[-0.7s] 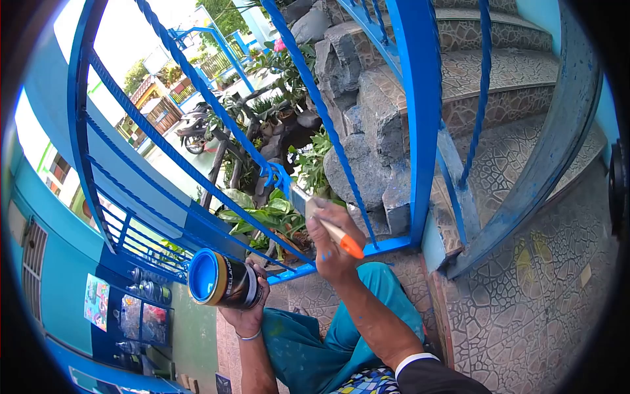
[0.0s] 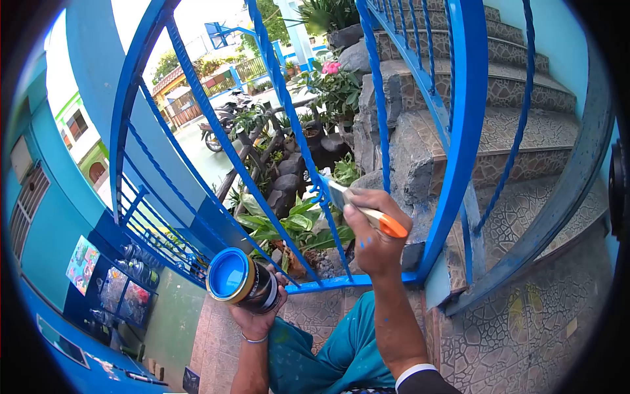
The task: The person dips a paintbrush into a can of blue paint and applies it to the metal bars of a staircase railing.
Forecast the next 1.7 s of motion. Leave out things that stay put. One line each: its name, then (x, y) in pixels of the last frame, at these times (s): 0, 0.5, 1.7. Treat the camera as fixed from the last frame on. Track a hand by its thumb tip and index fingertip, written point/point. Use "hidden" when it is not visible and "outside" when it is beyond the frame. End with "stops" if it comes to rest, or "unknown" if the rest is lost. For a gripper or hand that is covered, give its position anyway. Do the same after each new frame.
paintbrush with orange-tipped handle: (361, 207) (375, 223) (369, 276)
right hand: (350, 205)/(353, 196) (364, 220)/(365, 211) (363, 283)/(366, 276)

